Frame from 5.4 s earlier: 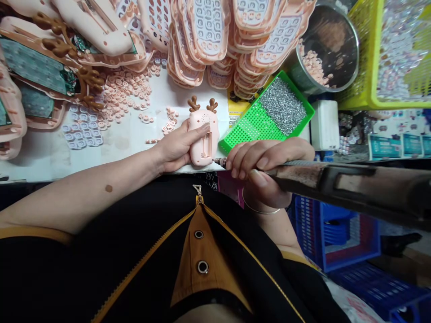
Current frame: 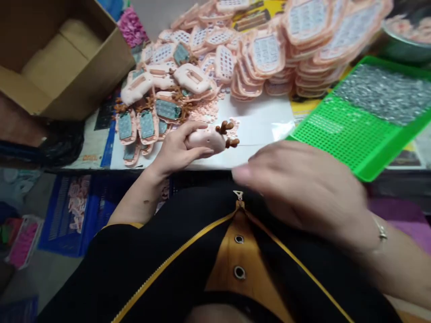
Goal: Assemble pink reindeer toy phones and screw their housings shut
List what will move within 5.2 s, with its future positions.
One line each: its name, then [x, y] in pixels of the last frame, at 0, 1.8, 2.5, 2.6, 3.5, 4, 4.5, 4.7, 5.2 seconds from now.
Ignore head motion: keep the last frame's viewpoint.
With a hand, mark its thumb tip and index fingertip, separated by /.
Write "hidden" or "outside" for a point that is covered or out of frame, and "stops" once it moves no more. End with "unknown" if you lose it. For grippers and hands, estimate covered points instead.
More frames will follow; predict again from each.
antlered pink phone back with circuit board: hidden [208, 121] [197, 120] [198, 123] [196, 117] [203, 117] [221, 118] [220, 120] [216, 127]
pink phone front with white keypad: [308, 20] [308, 20] [291, 11] [289, 12] [221, 118] [220, 114] [228, 110] [228, 110] [224, 117]
left hand: [210, 149]/[203, 132] [186, 131]/[213, 105] [180, 106]/[212, 109] [184, 112]/[211, 114] [181, 100]/[209, 93] [210, 108]/[218, 102] [234, 122]/[227, 104] [234, 124]/[229, 103] [219, 116]/[223, 114]

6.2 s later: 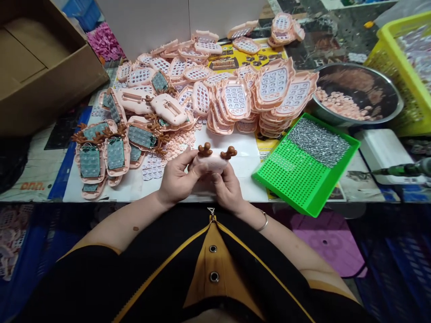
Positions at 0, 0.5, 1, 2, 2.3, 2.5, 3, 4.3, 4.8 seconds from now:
electric screwdriver: [414, 168] [414, 168] [414, 168] [414, 168] [414, 168] hidden outside [425, 149] [363, 167]
antlered pink phone back with circuit board: [211, 166] [223, 155] [192, 155] [222, 171] [234, 175] [241, 176] [243, 175] [242, 182] [239, 183]
pink phone front with white keypad: [211, 172] [225, 162] [187, 161] hidden hidden hidden hidden hidden hidden
left hand: [213, 166]/[212, 156] [223, 171]/[218, 159] [176, 136]/[192, 134] [219, 152]/[228, 156] [240, 166]/[241, 160] [249, 167]/[251, 155] [254, 169]/[252, 160] [255, 180]/[250, 171] [253, 181]/[250, 172]
right hand: [212, 176]/[209, 163] [227, 164]/[215, 156] [189, 180]/[194, 150] [244, 181]/[237, 171] unknown

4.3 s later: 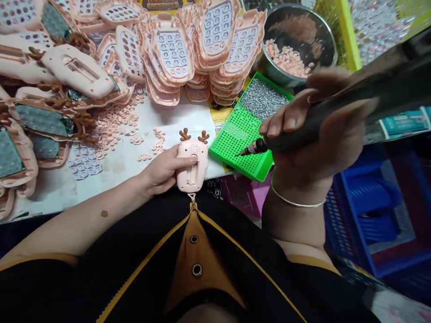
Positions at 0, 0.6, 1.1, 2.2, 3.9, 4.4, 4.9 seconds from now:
electric screwdriver: hidden hidden [302, 138] [358, 118] [362, 141] [354, 120] hidden
antlered pink phone back with circuit board: [192, 165] [189, 167] [189, 168] [193, 162] [189, 154] [190, 150] [188, 148]
left hand: [202, 162]/[201, 151] [201, 163]/[200, 153] [202, 163]/[202, 153] [203, 158]/[202, 148] [197, 153]/[193, 133] [198, 148]/[191, 133] [195, 147]/[195, 136]
right hand: [340, 111]/[321, 82] [243, 151]/[239, 138] [212, 155]/[218, 149] [289, 115]/[288, 110] [305, 115]/[282, 107] [303, 110]/[306, 108] [320, 162]/[301, 159]

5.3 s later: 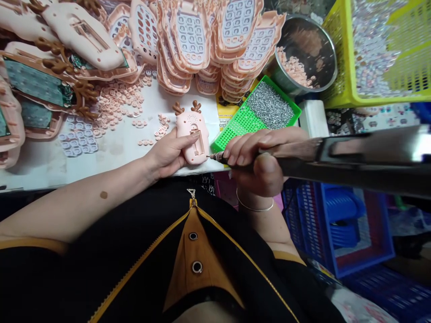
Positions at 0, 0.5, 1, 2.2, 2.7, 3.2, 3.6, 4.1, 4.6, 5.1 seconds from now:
electric screwdriver: [330, 160] [328, 168] [370, 120] [364, 119] [364, 125] [318, 172] [315, 182] [323, 171] hidden hidden
antlered pink phone back with circuit board: [193, 137] [195, 137] [194, 137] [195, 136] [195, 137] [194, 139] [194, 140] [189, 139] [142, 171] [87, 179]
left hand: [203, 137]/[202, 127] [205, 139]/[201, 126] [204, 138]/[203, 125] [203, 137]/[203, 126] [204, 138]/[203, 125] [207, 136]/[201, 127] [205, 139]/[200, 128] [202, 139]/[197, 128] [158, 181]/[184, 154] [88, 204]/[121, 166]
right hand: [252, 160]/[259, 153] [234, 171]/[245, 165] [332, 98]/[331, 101] [320, 102]/[323, 102] [336, 104]/[339, 103] [252, 179]/[253, 169] [210, 180]/[217, 171] [278, 198]/[268, 167] unknown

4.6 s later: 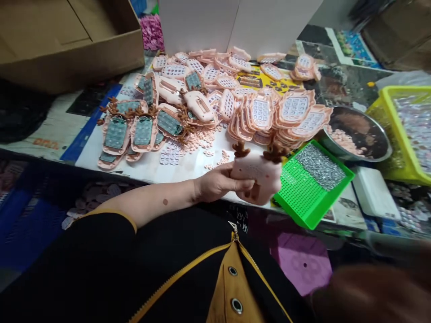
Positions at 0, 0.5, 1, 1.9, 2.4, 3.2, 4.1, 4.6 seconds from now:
antlered pink phone back with circuit board: [257, 178] [203, 175] [73, 211] hidden hidden hidden hidden hidden
antlered pink phone back with circuit board: [116, 135] [116, 135] [116, 135] [95, 87] [195, 133] [209, 164] [207, 152] [221, 149]
pink phone front with white keypad: [261, 112] [261, 112] [261, 112] [261, 112] [268, 110] [226, 173] [224, 160] [224, 155]
left hand: [259, 187]/[261, 178] [205, 190]/[213, 174] [76, 181]/[79, 166] [110, 88]/[112, 83] [200, 140]/[203, 131] [209, 169]/[218, 164] [212, 137]/[214, 133] [233, 154]/[222, 133]

